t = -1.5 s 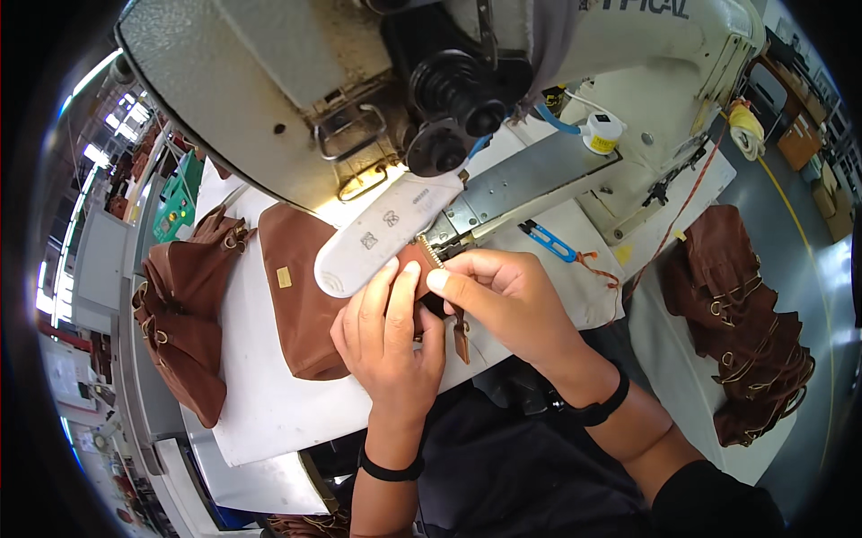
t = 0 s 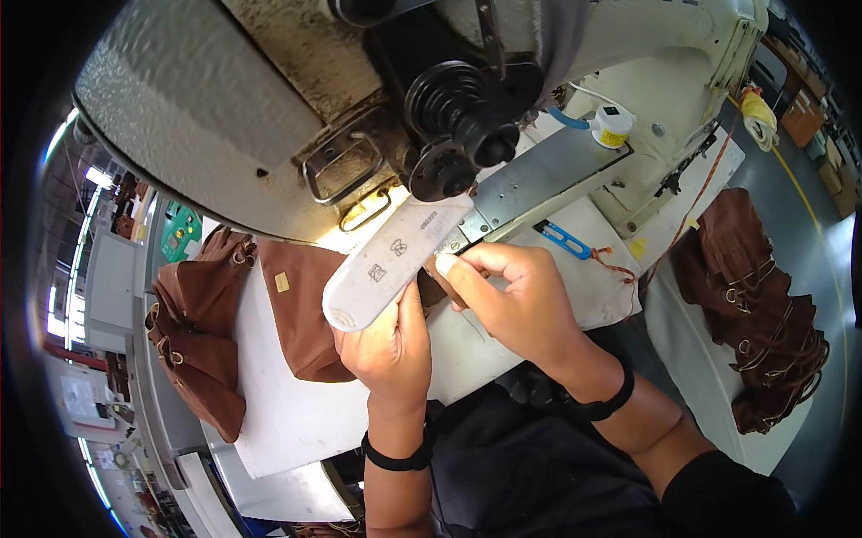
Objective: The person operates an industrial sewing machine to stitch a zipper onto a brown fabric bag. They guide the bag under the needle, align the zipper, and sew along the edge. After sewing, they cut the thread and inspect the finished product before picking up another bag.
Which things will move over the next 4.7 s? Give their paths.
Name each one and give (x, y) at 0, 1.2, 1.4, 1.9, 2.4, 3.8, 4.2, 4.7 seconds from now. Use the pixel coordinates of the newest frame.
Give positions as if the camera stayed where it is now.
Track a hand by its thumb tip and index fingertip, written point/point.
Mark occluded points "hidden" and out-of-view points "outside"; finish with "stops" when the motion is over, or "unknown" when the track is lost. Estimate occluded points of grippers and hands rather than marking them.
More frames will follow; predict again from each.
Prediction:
brown fabric bag with zipper: (315, 304) (360, 330) (357, 337) (406, 376) (421, 376) (436, 391) (440, 389) (452, 374)
left hand: (402, 276)/(403, 264) (378, 250)/(389, 226) (397, 250)/(401, 232) (411, 262)/(404, 282) (421, 282)/(408, 285) (408, 298)/(408, 276) (432, 293)/(428, 270) (423, 279)/(409, 255)
right hand: (446, 263)/(451, 286) (456, 279)/(459, 274) (467, 256)/(466, 246) (472, 204)/(480, 199) (499, 312)/(505, 295) (463, 305)/(444, 309) (468, 291)/(445, 295) (471, 266)/(478, 248)

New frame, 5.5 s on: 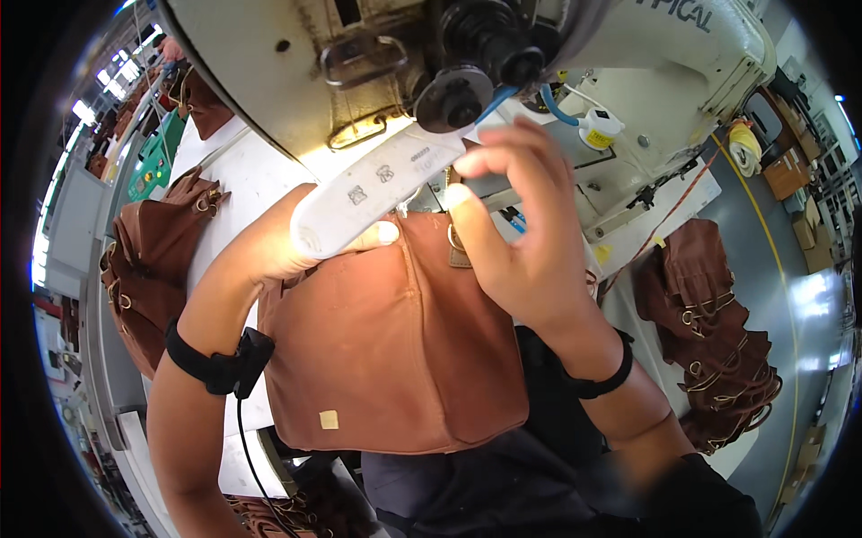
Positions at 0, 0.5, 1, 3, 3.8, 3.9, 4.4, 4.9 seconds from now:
brown fabric bag with zipper: (391, 336) (390, 334) (392, 338) (268, 282) (263, 263) (254, 260) (263, 277) (267, 288)
left hand: (400, 235)/(392, 208) (391, 240)/(388, 176) (386, 235)/(396, 173) (355, 302)/(375, 244) (359, 313)/(363, 234) (358, 317)/(365, 235) (381, 324)/(382, 244) (394, 287)/(363, 239)
right hand: (461, 205)/(470, 175) (429, 223)/(462, 237) (438, 211)/(473, 230) (401, 225)/(404, 234) (389, 285)/(374, 228) (392, 283)/(374, 227) (408, 284)/(386, 236) (427, 288)/(407, 262)

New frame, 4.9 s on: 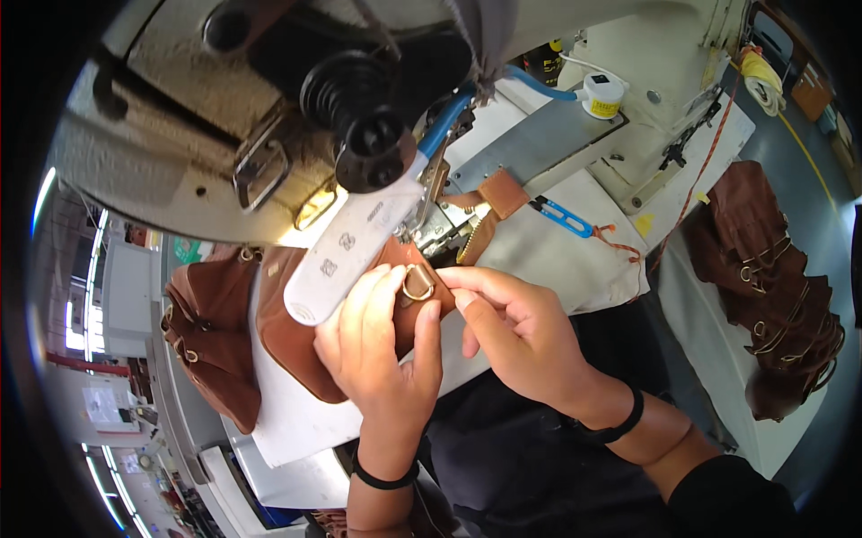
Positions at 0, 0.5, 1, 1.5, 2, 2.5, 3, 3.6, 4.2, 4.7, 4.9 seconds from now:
brown fabric bag with zipper: (310, 330) (349, 296) (337, 292) (332, 310) (324, 342) (328, 342) (326, 341) (352, 299) (301, 296) (306, 279) (309, 261)
left hand: (431, 304)/(388, 268) (427, 292)/(412, 296) (412, 294)/(399, 294) (418, 298)/(405, 296) (409, 284)/(398, 280) (391, 265)/(385, 256) (388, 263)/(377, 250) (430, 313)/(423, 282) (416, 311)/(406, 263) (406, 296)/(409, 257) (413, 292)/(414, 258)
right hand: (461, 302)/(440, 278) (501, 289)/(491, 251) (461, 275)/(439, 250) (449, 302)/(443, 303) (445, 294)/(435, 296) (432, 270)/(427, 286) (453, 289)/(440, 273) (454, 285)/(434, 287) (443, 248)/(427, 272) (456, 227)/(478, 236) (468, 220)/(455, 197)

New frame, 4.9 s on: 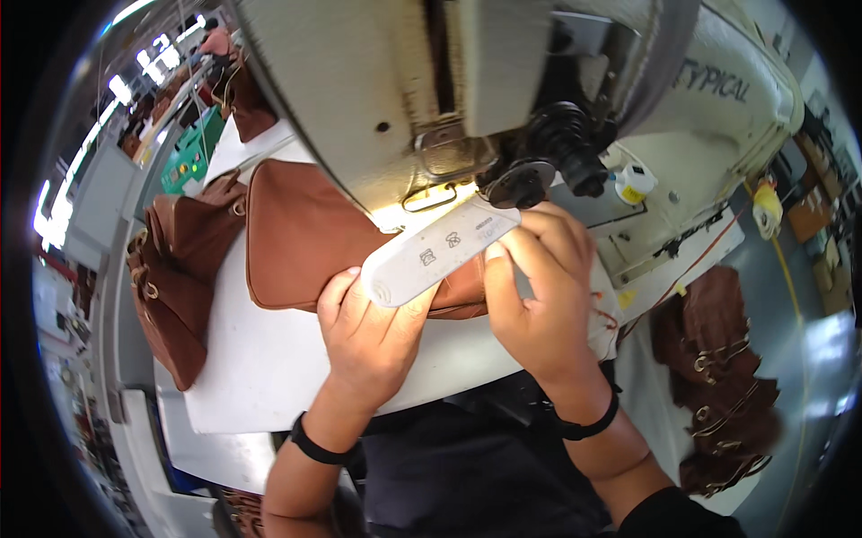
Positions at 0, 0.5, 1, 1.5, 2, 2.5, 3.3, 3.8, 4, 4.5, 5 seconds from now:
right hand: (497, 253)/(492, 229) (479, 245)/(476, 223) (467, 243)/(477, 227) (459, 250)/(471, 240) (454, 249)/(472, 237) unknown

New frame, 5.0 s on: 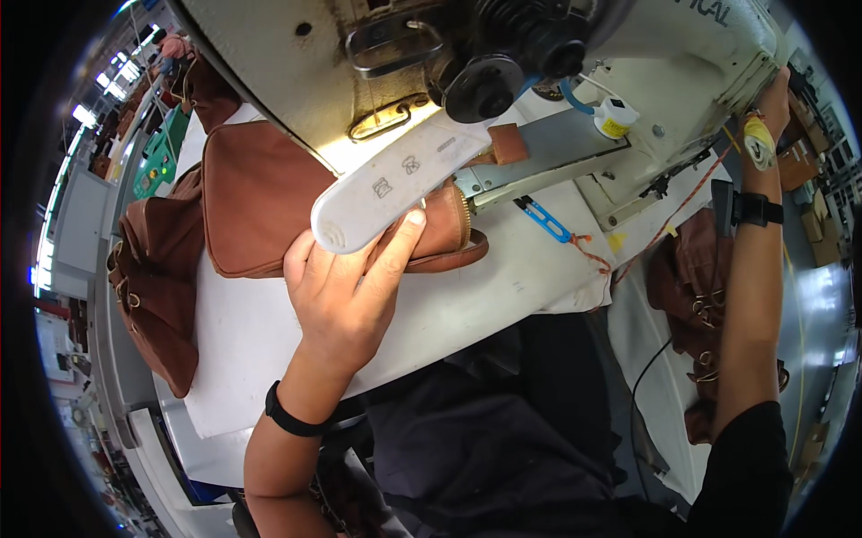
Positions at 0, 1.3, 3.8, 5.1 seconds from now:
brown fabric bag with zipper: (290, 202) (291, 202) (281, 201) (440, 178)
left hand: (387, 249)/(413, 218) (390, 248)/(412, 221) (376, 258)/(412, 216) (432, 257)/(381, 171)
right hand: (770, 68)/(762, 63) outside unknown

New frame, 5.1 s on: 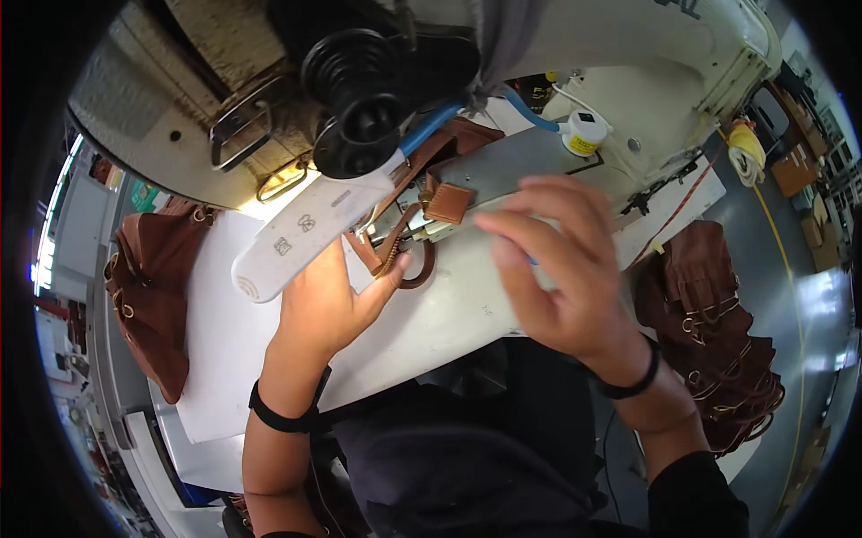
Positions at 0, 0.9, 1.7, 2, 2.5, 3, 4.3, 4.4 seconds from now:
brown fabric bag with zipper: (404, 202) (376, 253) (379, 254) (374, 244) (373, 245) (370, 246) (277, 149) (271, 151)
left hand: (398, 280)/(347, 196) (345, 282)/(359, 250) (349, 283)/(364, 253) (346, 279)/(362, 248) (349, 274)/(362, 248) (342, 266)/(355, 240) (351, 225)/(353, 206) (349, 229)/(352, 208)
right hand: (508, 244)/(498, 221) (403, 195)/(403, 167) (405, 197)/(402, 167) (404, 190)/(397, 161) (416, 196)/(416, 166) (405, 185)/(404, 161) (759, 27)/(750, 27) (742, 0)/(734, 5)

